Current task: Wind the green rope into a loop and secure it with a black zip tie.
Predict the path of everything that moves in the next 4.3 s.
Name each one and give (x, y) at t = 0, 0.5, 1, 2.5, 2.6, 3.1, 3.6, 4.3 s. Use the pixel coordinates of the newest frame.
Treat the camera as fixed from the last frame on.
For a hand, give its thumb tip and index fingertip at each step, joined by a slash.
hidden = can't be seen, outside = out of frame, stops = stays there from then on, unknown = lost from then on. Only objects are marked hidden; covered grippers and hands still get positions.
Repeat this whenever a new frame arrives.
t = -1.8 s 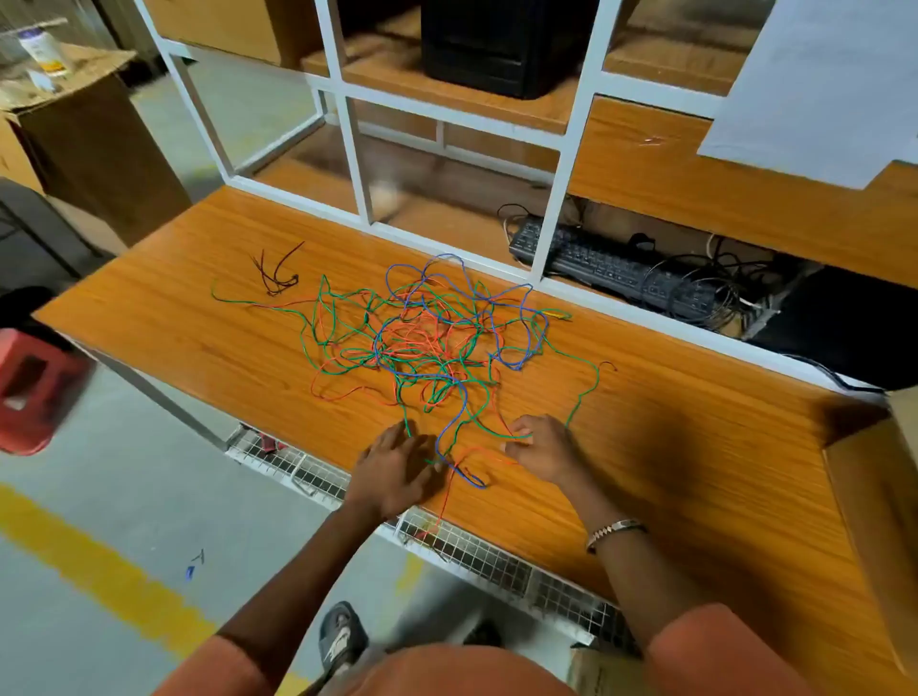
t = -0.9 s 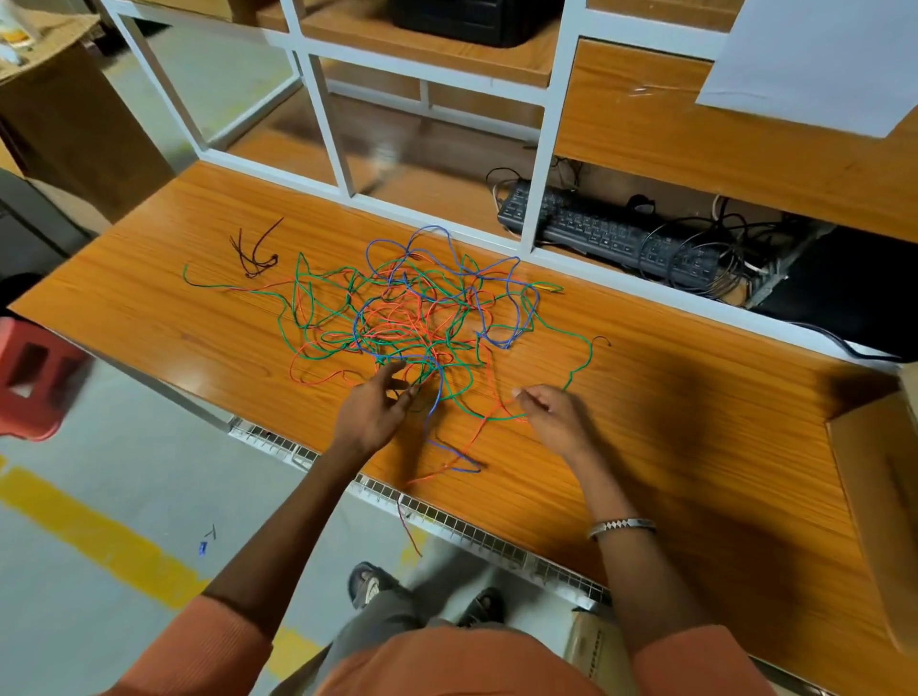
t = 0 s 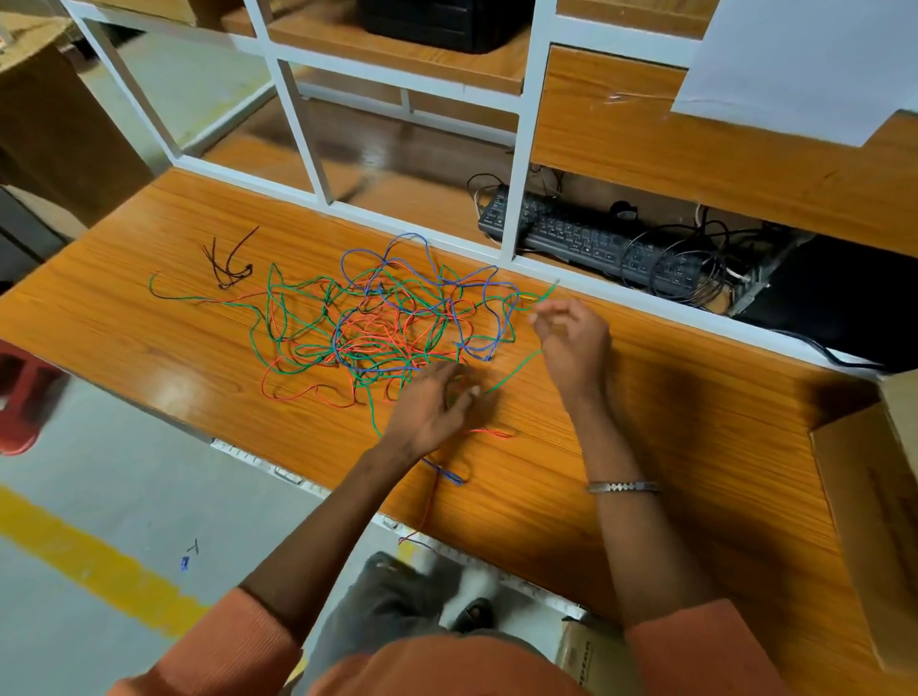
green rope: (423, 319) (423, 319) (509, 294) (564, 215) (568, 230) (507, 249) (475, 277) (493, 202)
tangle of red, blue and green ropes: (380, 324) (377, 326) (376, 327) (366, 332) (366, 332) (366, 332) (366, 332) (353, 323)
left hand: (476, 391)/(470, 376) (487, 339)/(485, 321) (477, 305)/(485, 293) (534, 254)/(524, 282) (543, 272)/(535, 291) (524, 267)/(534, 250) (460, 240)/(466, 212) (436, 227)/(443, 258)
right hand: (534, 319)/(535, 310) (518, 368)/(523, 375) (529, 301)/(528, 287) (631, 146)/(619, 125) (644, 151)/(631, 120) (522, 241)/(500, 246) (475, 252)/(459, 268) (507, 159)/(493, 156)

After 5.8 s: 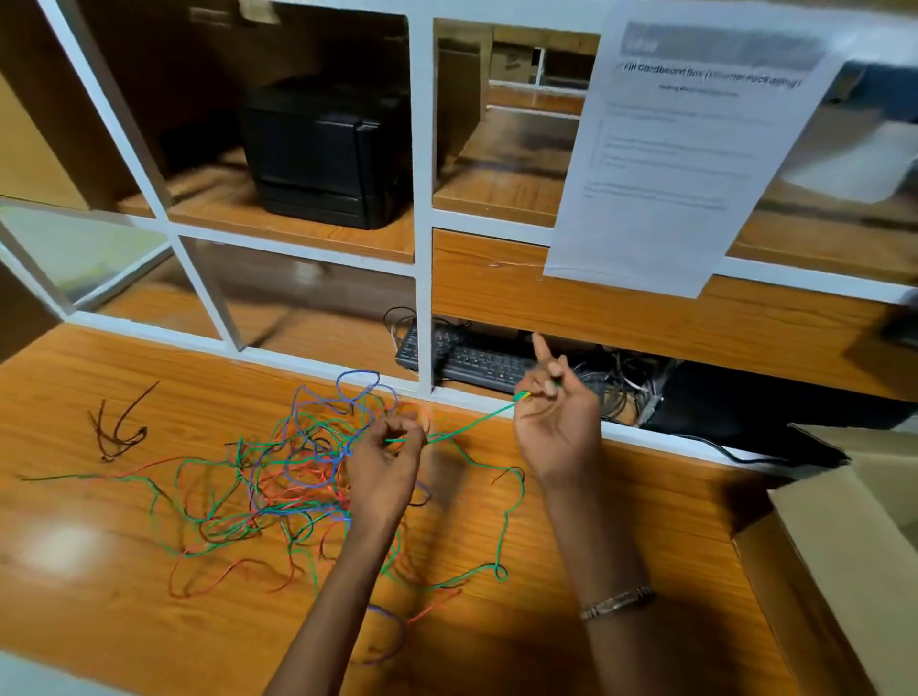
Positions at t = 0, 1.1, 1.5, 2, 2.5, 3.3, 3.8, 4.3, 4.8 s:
green rope: (519, 400) (500, 486) (536, 416) (493, 477) (526, 445) (501, 489) (557, 414) (535, 440) (533, 454)
left hand: (422, 431)/(422, 434) (389, 408)/(390, 401) (446, 435)/(439, 462) (472, 449)/(460, 440) (412, 427)/(388, 461) (469, 443)/(431, 427) (433, 414)/(432, 428) (503, 444)/(493, 447) (449, 411)/(441, 434)
right hand: (551, 356)/(533, 340) (465, 448)/(454, 529) (544, 379)/(513, 364) (467, 470)/(451, 470) (536, 388)/(542, 456) (469, 424)/(459, 523) (572, 367)/(565, 421) (524, 385)/(487, 421) (544, 396)/(538, 486)

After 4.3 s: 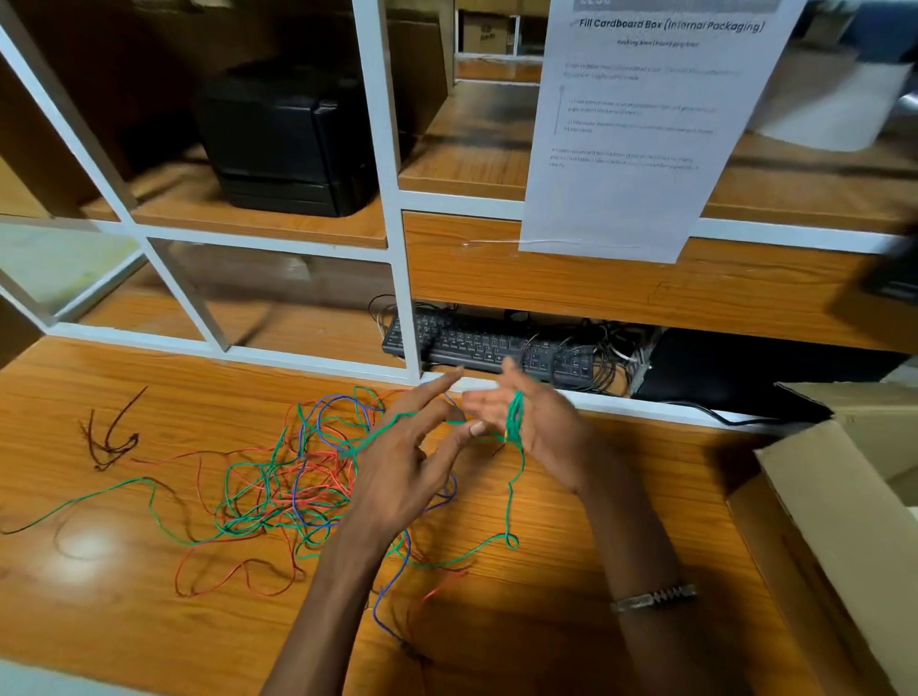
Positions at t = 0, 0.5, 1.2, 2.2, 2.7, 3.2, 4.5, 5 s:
green rope: (514, 418) (509, 431) (511, 423) (523, 408) (519, 442) (521, 378) (513, 376) (504, 474)
left hand: (480, 424)/(471, 427) (425, 395)/(419, 419) (459, 398)/(450, 400) (485, 420)/(468, 419) (421, 399)/(403, 441) (477, 412)/(482, 420) (497, 415)/(492, 430) (477, 453)/(439, 425)
right hand: (501, 363)/(466, 403) (514, 373)/(510, 463) (481, 390)/(478, 430) (506, 365)/(484, 386) (511, 399)/(523, 469) (513, 351)/(505, 332) (519, 326)/(484, 334) (454, 406)/(473, 506)

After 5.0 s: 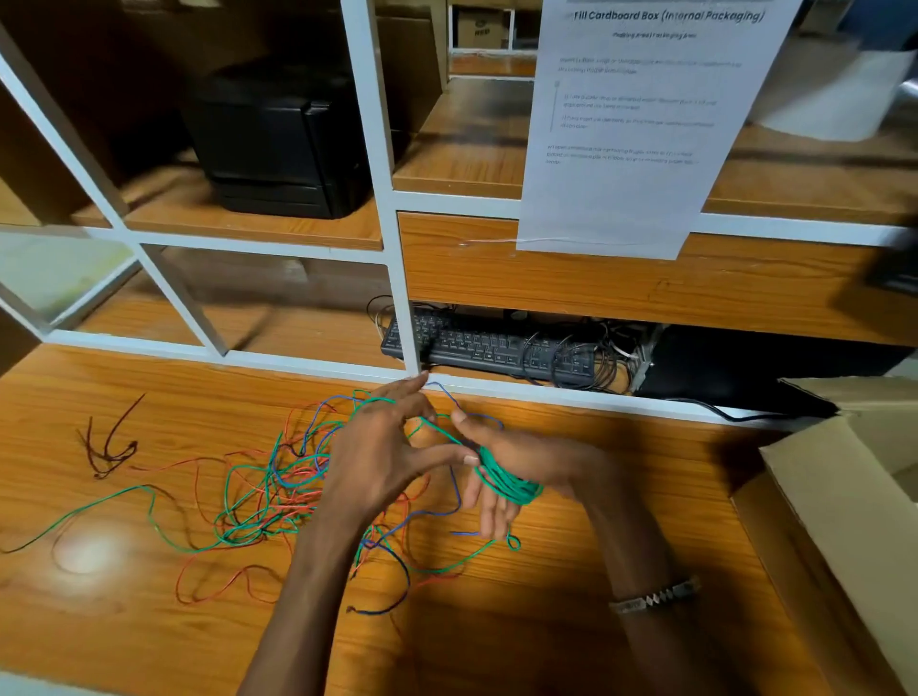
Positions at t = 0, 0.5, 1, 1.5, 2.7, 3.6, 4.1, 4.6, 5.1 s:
green rope: (505, 478) (532, 389) (489, 428) (521, 424) (523, 430) (522, 388) (490, 453) (536, 396) (511, 407)
left hand: (477, 458)/(438, 430) (421, 387)/(425, 420) (467, 411)/(471, 413) (420, 395)/(427, 409) (475, 432)/(478, 400) (479, 424)/(475, 443) (448, 414)/(451, 415) (449, 429)/(433, 435) (436, 404)/(454, 393)
right hand: (453, 410)/(474, 511) (550, 340)/(508, 362) (461, 384)/(460, 439) (478, 399)/(476, 431) (485, 405)/(482, 437) (486, 352)/(476, 374) (465, 417)/(447, 483) (551, 353)/(517, 352) (480, 392)/(477, 394)

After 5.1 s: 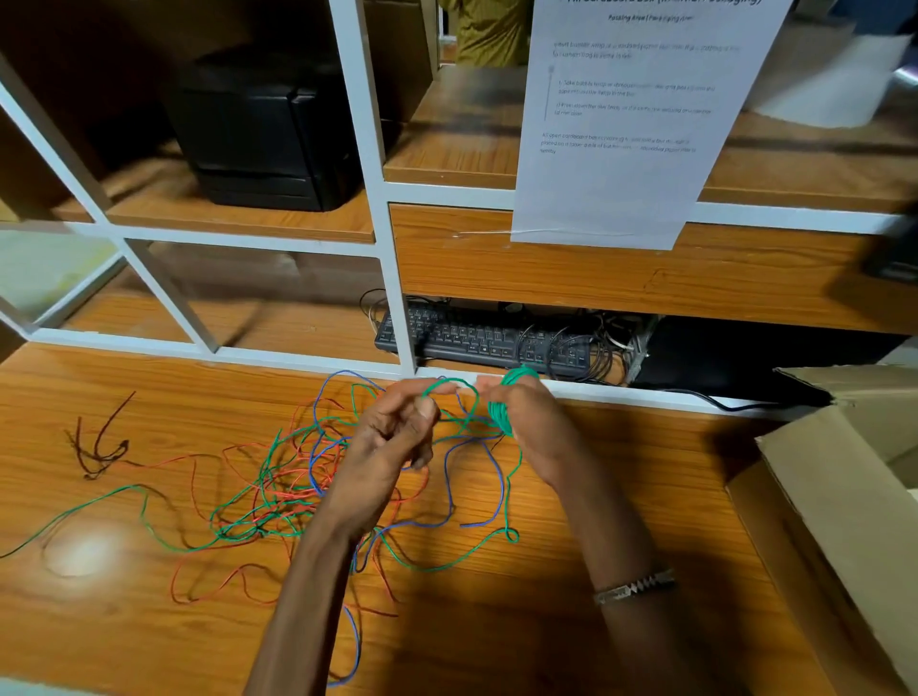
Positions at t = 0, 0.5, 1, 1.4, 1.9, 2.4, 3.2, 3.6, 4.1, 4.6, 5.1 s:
green rope: (506, 402) (476, 453) (520, 397) (472, 481) (542, 371) (501, 437) (532, 387) (480, 454) (552, 376) (492, 460) (526, 403)
left hand: (430, 400)/(448, 388) (367, 367)/(365, 425) (439, 436)/(426, 406) (409, 390)/(419, 380) (466, 412)/(470, 415) (452, 398)/(450, 389) (454, 408)/(451, 406) (458, 403)/(451, 403) (481, 415)/(461, 449) (476, 421)/(465, 419) (464, 413)/(470, 428)
right hand: (475, 387)/(472, 388) (457, 481)/(443, 470) (494, 410)/(490, 423) (437, 486)/(439, 509) (562, 336)/(528, 320) (477, 377)/(467, 440) (531, 345)/(504, 350) (459, 381)/(431, 483) (568, 340)/(523, 334) (471, 391)/(443, 480) (542, 352)/(503, 381)

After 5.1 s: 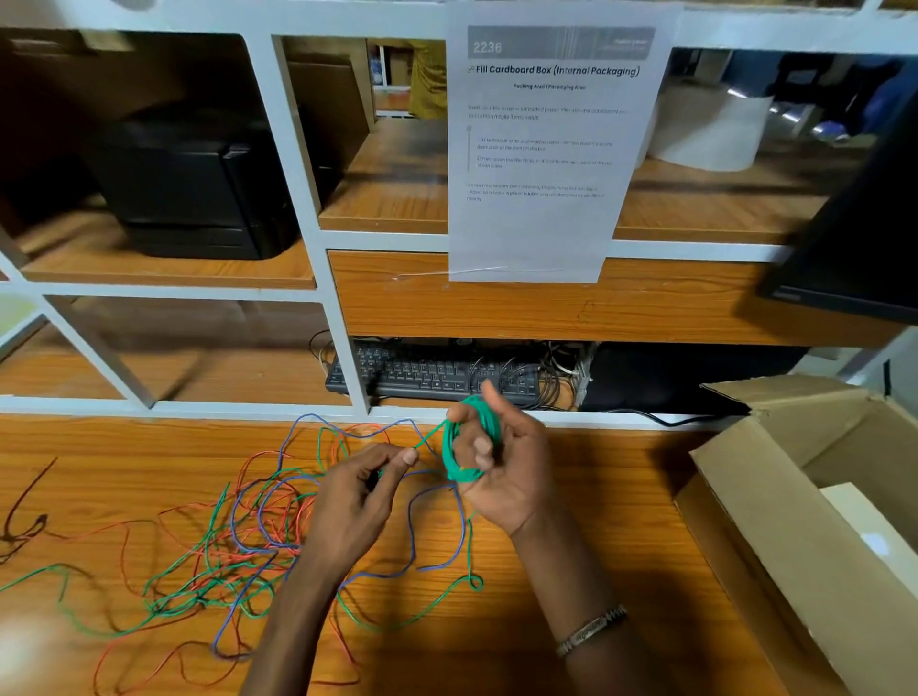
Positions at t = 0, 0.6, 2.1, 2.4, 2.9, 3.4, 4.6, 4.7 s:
green rope: (469, 438) (462, 433) (421, 475) (419, 491) (394, 473) (384, 459) (439, 536) (446, 545)
left hand: (410, 453)/(418, 468) (440, 470)/(440, 474) (431, 457)/(436, 445) (426, 462)/(429, 467) (391, 436)/(393, 442) (363, 439)/(383, 436) (435, 515)/(436, 550) (441, 522)/(451, 550)
right hand: (480, 387)/(443, 419) (450, 402)/(429, 402) (410, 408)/(392, 460) (429, 449)/(388, 473) (410, 454)/(399, 448) (385, 468)/(382, 417) (450, 508)/(435, 480) (453, 518)/(438, 500)

